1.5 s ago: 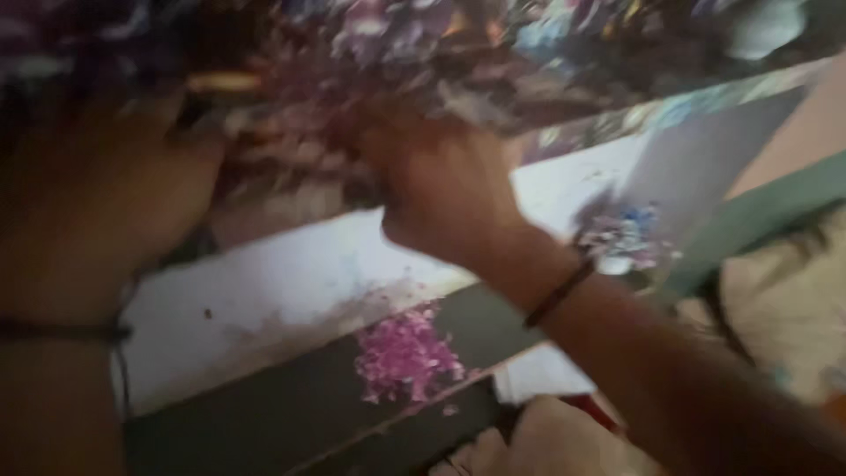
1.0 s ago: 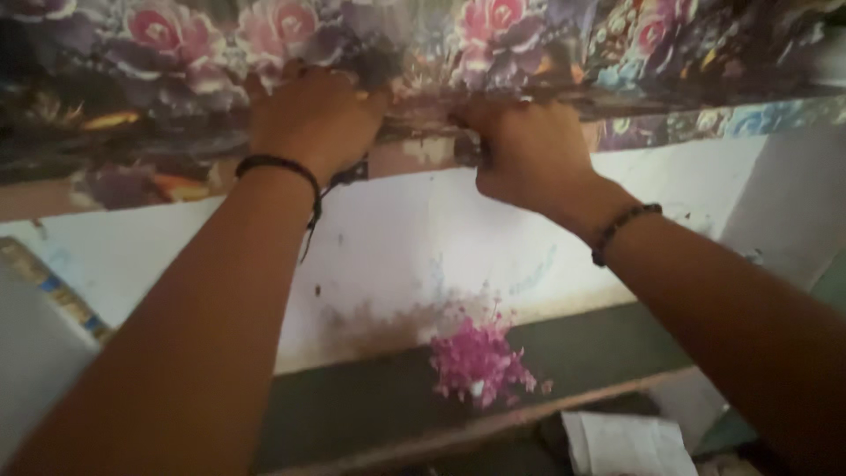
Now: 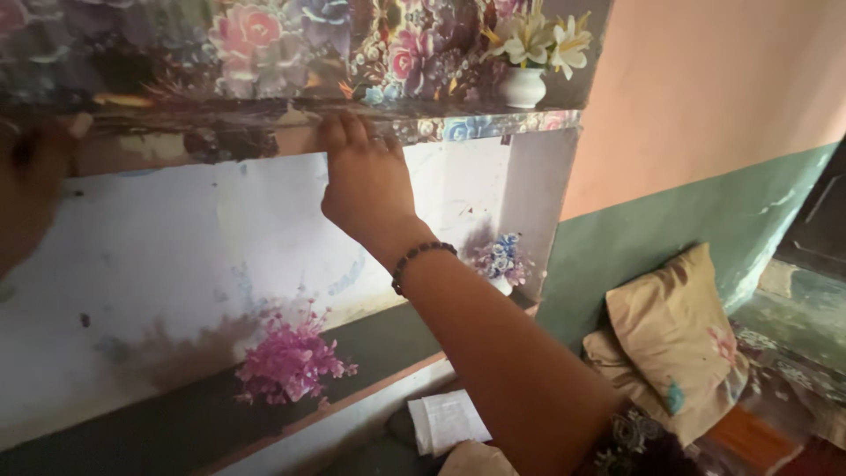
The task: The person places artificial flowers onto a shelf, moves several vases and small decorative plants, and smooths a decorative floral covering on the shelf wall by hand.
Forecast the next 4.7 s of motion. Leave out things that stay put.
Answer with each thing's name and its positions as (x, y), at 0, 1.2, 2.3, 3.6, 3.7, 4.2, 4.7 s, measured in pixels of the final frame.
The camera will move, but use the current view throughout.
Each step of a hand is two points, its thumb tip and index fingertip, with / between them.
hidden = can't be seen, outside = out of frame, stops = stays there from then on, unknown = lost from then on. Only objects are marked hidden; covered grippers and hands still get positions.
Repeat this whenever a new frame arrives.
left hand: (85, 126)/(96, 132) outside outside outside outside outside outside
right hand: (344, 177)/(335, 120) outside outside outside outside outside outside

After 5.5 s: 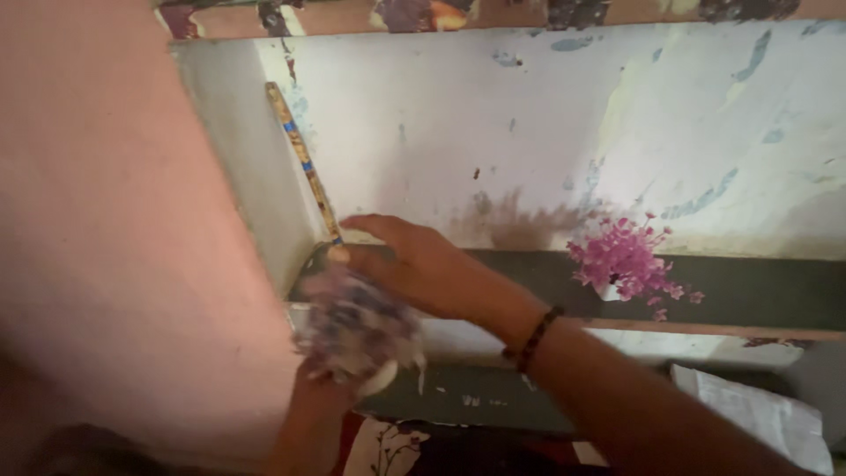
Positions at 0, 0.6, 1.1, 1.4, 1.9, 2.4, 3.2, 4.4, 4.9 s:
white vase of blue and lilac flowers: (360, 331) (352, 245) (414, 277) (376, 283) (366, 295) (380, 295) hidden hidden hidden
left hand: (381, 353)/(368, 339) (396, 268)/(368, 253) (418, 316)/(403, 303) (406, 306)/(394, 296) (390, 327)/(386, 315) (394, 317)/(393, 307) unknown
right hand: (350, 252)/(348, 219) (413, 256)/(395, 260) (437, 281)/(403, 310) (434, 296)/(433, 281) (448, 175)/(441, 219) (410, 283)/(424, 202) (419, 398)/(433, 393) (468, 250)/(453, 254) (479, 286)/(468, 279)

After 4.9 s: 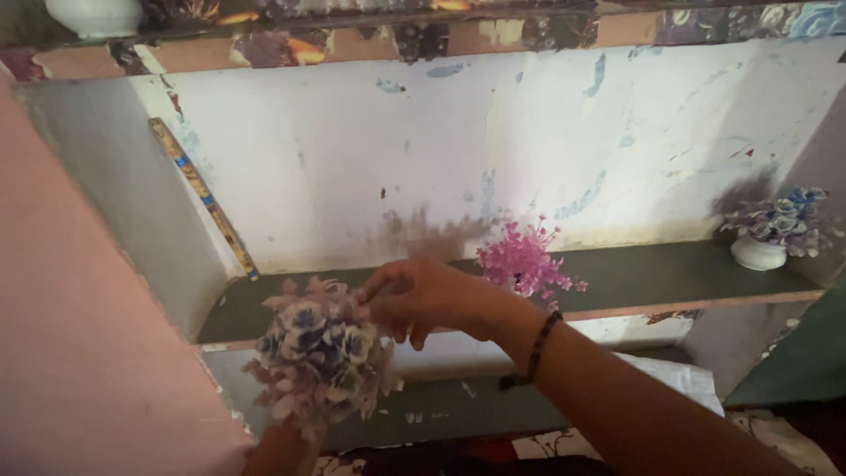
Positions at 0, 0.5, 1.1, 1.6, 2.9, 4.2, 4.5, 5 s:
right hand: (368, 317)/(364, 311) (365, 311)/(341, 285) (334, 298)/(334, 289) (333, 301)/(354, 298) (339, 359)/(345, 377) (265, 347)/(259, 317) (263, 339)/(259, 309) (243, 328)/(255, 302)

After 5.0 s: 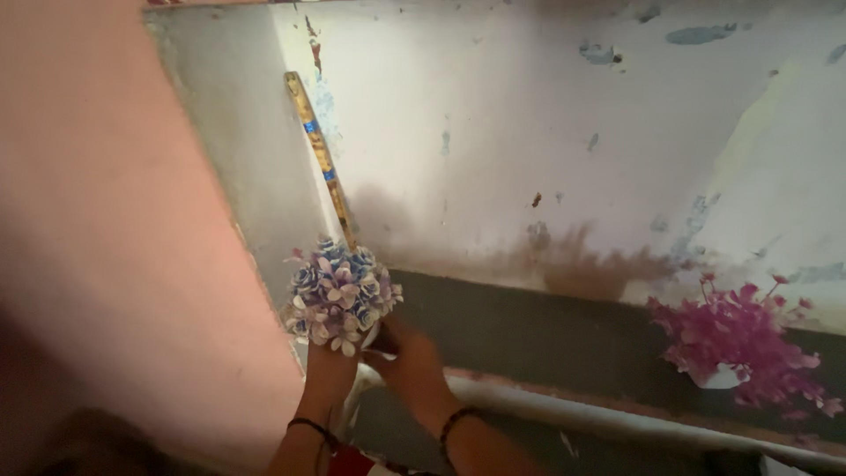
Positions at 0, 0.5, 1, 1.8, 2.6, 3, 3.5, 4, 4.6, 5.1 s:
white vase of blue and lilac flowers: (342, 297) (332, 295) (329, 293) (331, 284) (318, 287) (348, 286) stops
left hand: (356, 333)/(353, 314) (339, 330)/(338, 311) (337, 326)/(335, 304) (348, 309)/(333, 286) (334, 339)/(307, 329) (373, 368)/(334, 353) (437, 392)/(421, 366) (488, 418)/(480, 387) (616, 407)/(599, 377) (718, 397)/(684, 355)
right hand: (359, 355)/(374, 322) (342, 341)/(364, 323) (342, 338)/(362, 318) (358, 339)/(364, 314) (345, 349)/(352, 318) (377, 368)/(385, 313) (444, 387)/(439, 337) (493, 400)/(488, 356) (640, 413)/(626, 382) (761, 416)/(755, 391)

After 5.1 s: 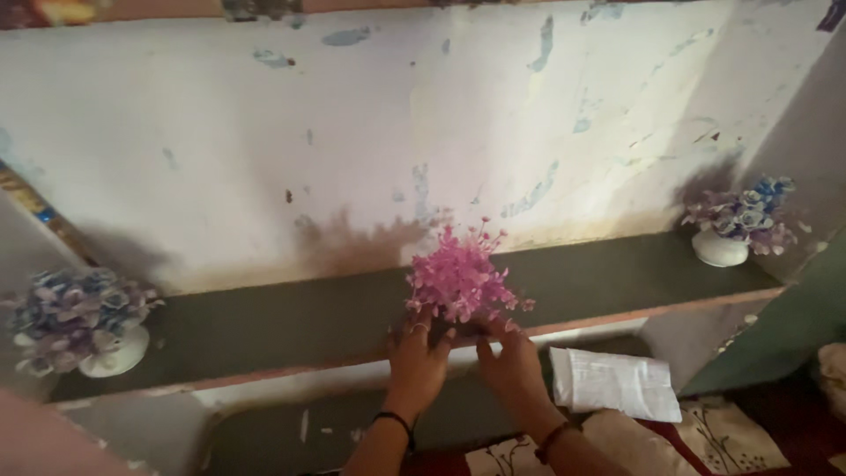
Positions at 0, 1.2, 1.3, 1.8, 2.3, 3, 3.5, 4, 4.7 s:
pink artificial plant in white pot: (459, 280) (370, 306) (344, 314) (325, 370) (365, 394) (399, 384) (405, 360) (367, 319) (399, 370)
left hand: (449, 333)/(428, 303) (376, 340)/(369, 304) (357, 353)/(339, 309) (315, 402)/(317, 368) (353, 423)/(360, 414) (385, 392)/(393, 368) (397, 381)/(400, 371) (375, 323)/(393, 324) (388, 367)/(390, 343)
right hand: (479, 338)/(477, 319) (413, 345)/(405, 325) (386, 358)/(380, 341) (332, 318)/(314, 345) (354, 374)/(363, 308) (339, 403)/(321, 391) (332, 330)/(333, 328) (304, 460)/(289, 426) (369, 328)/(396, 283)

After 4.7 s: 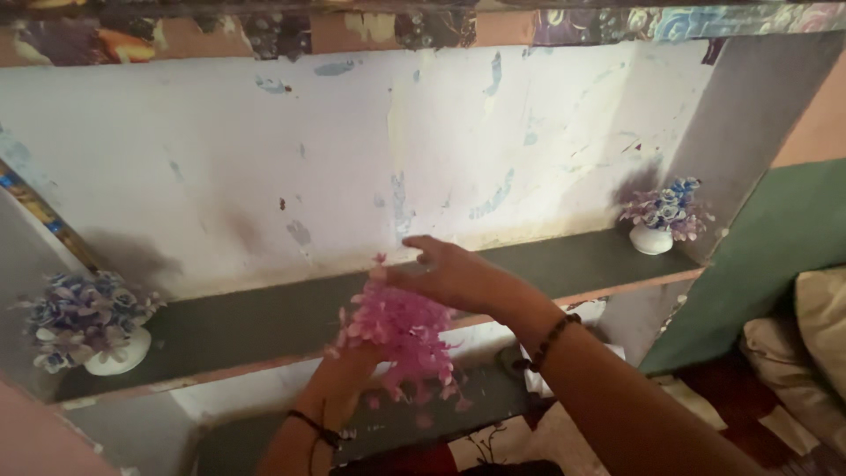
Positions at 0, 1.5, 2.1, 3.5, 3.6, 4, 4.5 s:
pink artificial plant in white pot: (399, 331) (353, 295) (354, 279) (379, 309) (387, 317) (392, 326) (398, 323)
left hand: (391, 325)/(390, 311) (385, 330)/(383, 302) (375, 276)/(371, 271) (368, 341)/(371, 316) (369, 349)/(381, 323) (379, 348)/(393, 321) (379, 348)/(382, 329)
right hand: (382, 280)/(396, 257) (401, 295)/(389, 288) (379, 306)/(375, 290) (384, 241)/(379, 223) (378, 239)/(365, 280) (359, 273)/(370, 267) (390, 251)/(410, 211)

